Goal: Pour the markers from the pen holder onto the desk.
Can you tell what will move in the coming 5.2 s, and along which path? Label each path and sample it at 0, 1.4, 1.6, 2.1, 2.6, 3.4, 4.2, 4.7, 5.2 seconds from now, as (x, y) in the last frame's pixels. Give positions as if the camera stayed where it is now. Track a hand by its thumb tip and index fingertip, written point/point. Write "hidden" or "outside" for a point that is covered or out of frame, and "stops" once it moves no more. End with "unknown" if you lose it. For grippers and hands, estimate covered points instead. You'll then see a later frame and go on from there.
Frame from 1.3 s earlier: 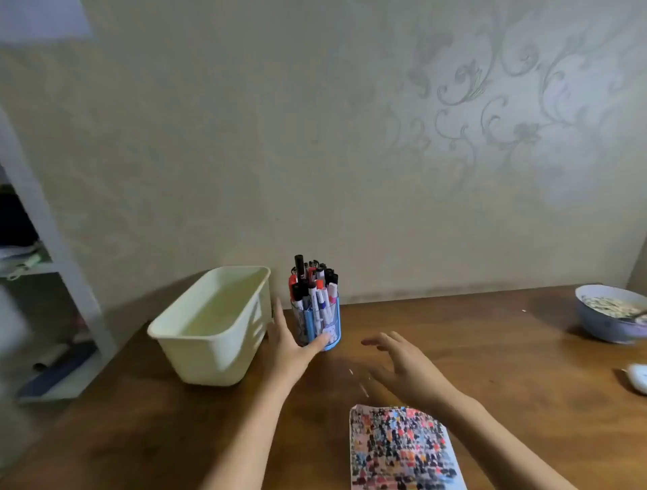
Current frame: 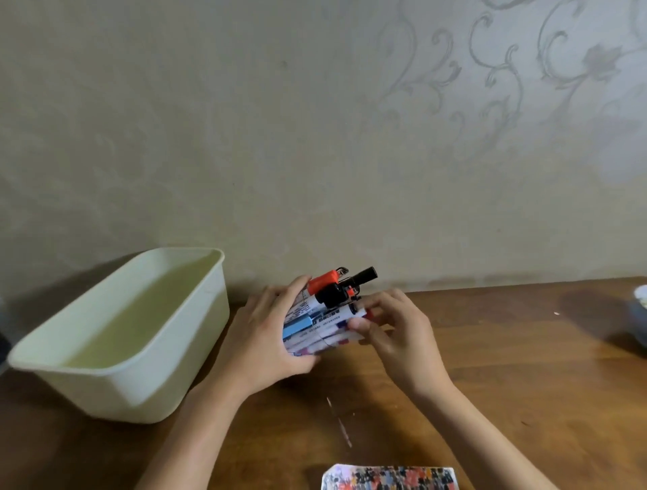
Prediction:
white marker with purple band: hidden hidden (359, 333) (369, 364) (365, 371) (427, 439) stops
white marker with black cap: (329, 323) (354, 317) (366, 322) (364, 357) (358, 357) (364, 361) (381, 403) stops
white marker with pink band: hidden hidden hidden hidden (346, 355) hidden (376, 386) stops
white marker with coral band: hidden hidden hidden (314, 321) (316, 323) (318, 326) (365, 321) stops
left hand: (322, 358)/(305, 276) (319, 351)/(296, 268) (311, 345)/(283, 268) (311, 345)/(281, 266) (312, 345)/(283, 267) (313, 347)/(285, 265) (309, 359)/(293, 270) (309, 372)/(309, 281) (310, 367)/(307, 278)
right hand: (350, 320)/(353, 313) (378, 314)/(375, 312) (394, 321)/(390, 318) (385, 345)/(384, 338) (381, 348)/(373, 334) (391, 339)/(377, 332) (379, 338)/(372, 324) (342, 318)/(357, 294) (365, 311)/(364, 298)

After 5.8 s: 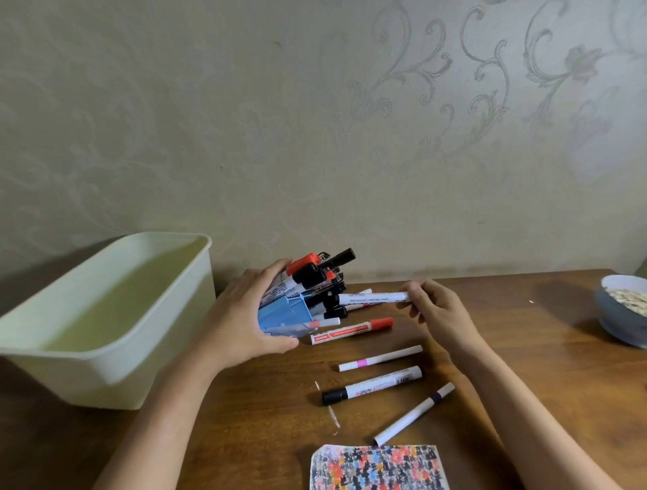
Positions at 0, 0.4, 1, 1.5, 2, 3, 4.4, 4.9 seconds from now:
white marker with black cap: (369, 299) (379, 317) (348, 346) stops
white marker with dark cap: hidden hidden hidden hidden (340, 317) (358, 340) (355, 361) (355, 361)
pair of black and white markers: hidden hidden hidden hidden hidden hidden (327, 317) (359, 301)
left hand: (299, 345)/(287, 257) (297, 344)/(284, 257) (299, 349)/(290, 261) (300, 349)/(291, 260) (298, 347)/(287, 260) (299, 340)/(280, 254) (298, 356)/(297, 267) (297, 342)/(281, 256)
right hand: (410, 285)/(399, 293) (415, 296)/(400, 302) (375, 310)/(364, 301) (331, 315)/(348, 298) (335, 322)/(328, 302) (382, 322)/(379, 321) (332, 308)/(331, 304) (399, 289)/(390, 286)

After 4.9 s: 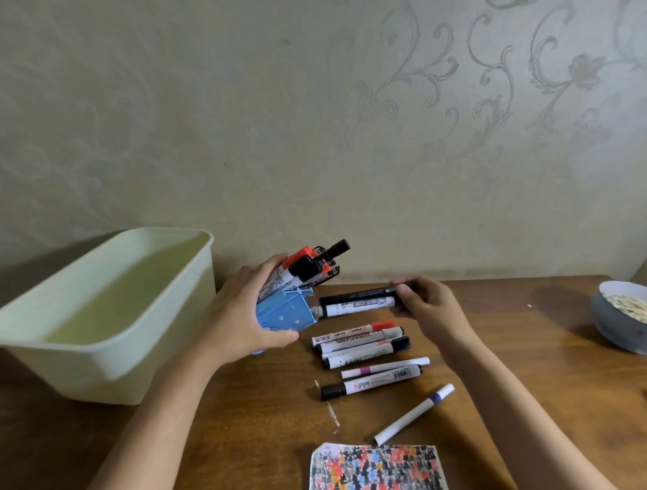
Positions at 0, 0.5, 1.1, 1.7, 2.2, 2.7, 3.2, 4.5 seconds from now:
blue pen holder: (283, 313) (285, 312) (288, 313) (290, 317) (290, 328) (296, 339) (292, 333) (283, 317)
pair of black and white markers: (360, 301) (359, 320) (356, 325) (355, 326) hidden hidden hidden (367, 341)
bunch of pens with a red marker: hidden hidden hidden hidden hidden (357, 299) (355, 295) (369, 296)
left hand: (299, 340)/(284, 254) (300, 340)/(284, 254) (302, 340)/(287, 255) (303, 350)/(295, 259) (296, 360)/(304, 265) (296, 373)/(320, 279) (293, 365)/(311, 274) (293, 350)/(291, 262)
right hand: (400, 289)/(392, 286) (395, 304)/(387, 296) (382, 313)/(371, 305) (380, 312)/(365, 302) (339, 316)/(355, 249) (349, 322)/(344, 294) (351, 304)/(354, 286) (399, 288)/(393, 282)

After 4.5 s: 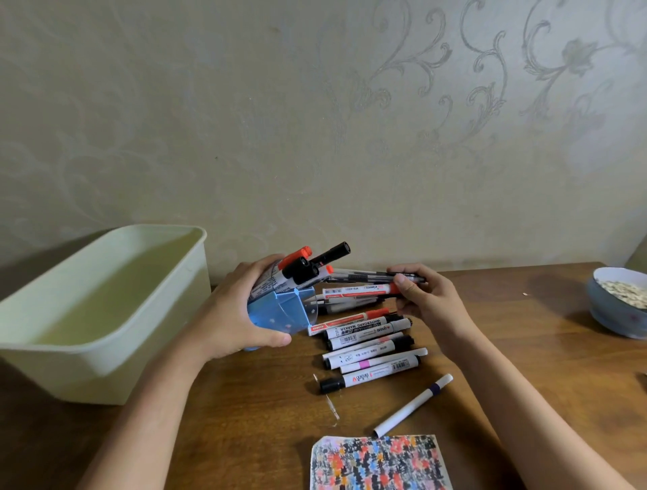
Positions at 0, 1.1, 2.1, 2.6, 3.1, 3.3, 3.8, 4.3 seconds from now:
blue pen holder: (279, 312) (282, 311) (297, 332) (296, 334) (277, 322) stops
bunch of pens with a red marker: (366, 288) (352, 312) hidden hidden (352, 304) stops
white marker with long black cap: (329, 257) (330, 257) (350, 303) (350, 307) (373, 267) (372, 270) (364, 310) (355, 315)
left hand: (290, 344)/(286, 256) (291, 344)/(287, 256) (303, 360)/(317, 270) (299, 361)/(317, 274) (282, 352)/(288, 266) stops
right hand: (395, 279)/(389, 274) (374, 309)/(369, 299) (316, 317)/(322, 266) (324, 319)/(325, 274) (391, 267)/(376, 268) (394, 273)/(378, 270) (381, 307)/(370, 298) (380, 306)/(365, 297)

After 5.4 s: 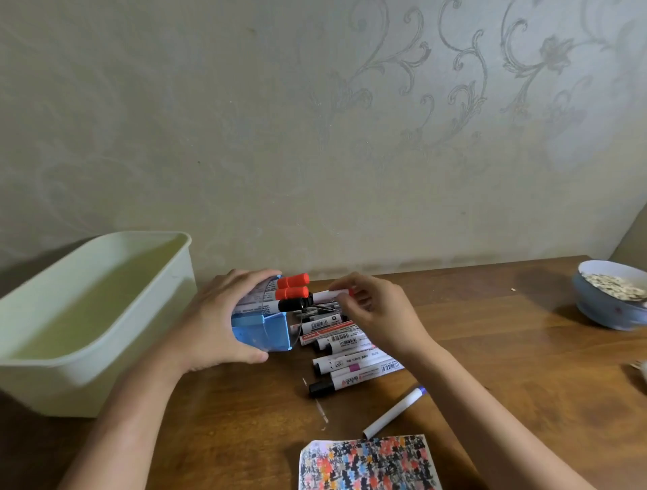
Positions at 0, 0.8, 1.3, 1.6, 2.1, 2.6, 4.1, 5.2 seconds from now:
blue pen holder: (263, 329) (259, 318) (261, 319) (262, 320) (262, 319) (268, 330) (258, 300) (241, 302)
slim white marker with red ends: (332, 295) (357, 305) (342, 306) (338, 306) (332, 307) (332, 307) (332, 307) hidden
bunch of red- and black-capped markers: (275, 294) (265, 282) (268, 284) (270, 284) (268, 284) (283, 297) (343, 273) (342, 305)
red-capped marker with red label: hidden hidden hidden hidden hidden hidden (346, 266) (326, 333)
left hand: (266, 362)/(279, 273) (266, 353)/(265, 264) (268, 353)/(266, 264) (268, 353)/(268, 265) (267, 353)/(267, 265) (271, 361)/(285, 274) (272, 340)/(259, 259) (255, 311)/(245, 256)
right hand: (340, 293)/(330, 287) (388, 305)/(377, 297) (374, 297)/(360, 290) (344, 318)/(339, 300) (360, 312)/(356, 309) (297, 318)/(313, 253) (370, 270)/(364, 265) (364, 297)/(353, 286)

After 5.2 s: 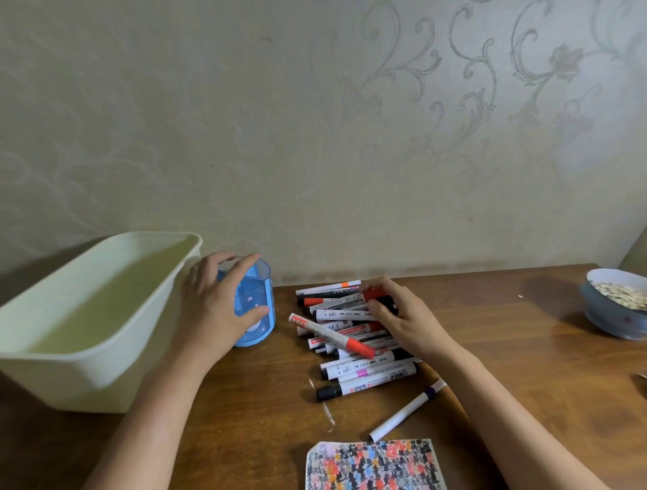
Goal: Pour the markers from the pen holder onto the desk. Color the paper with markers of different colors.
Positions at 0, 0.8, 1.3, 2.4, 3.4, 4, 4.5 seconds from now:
white marker with purple band: (408, 410) (408, 410) (408, 410) (419, 443) (398, 432) (408, 471) (422, 489)
bunch of red- and black-capped markers: (349, 308) (342, 312) (342, 315) (344, 335) stops
red-capped marker with red label: (333, 335) (323, 376) (306, 380) (286, 402) stops
left hand: (263, 312)/(254, 257) (341, 390)/(346, 314) (324, 384)/(331, 320) outside/(347, 449) outside/(344, 432) outside/(366, 467) (342, 469)/outside
right hand: (371, 301)/(360, 290) (370, 304)/(355, 295) (367, 302)/(355, 290) (418, 427)/(415, 414) (409, 427)/(407, 419) (400, 439)/(397, 456) (385, 458)/(376, 480)

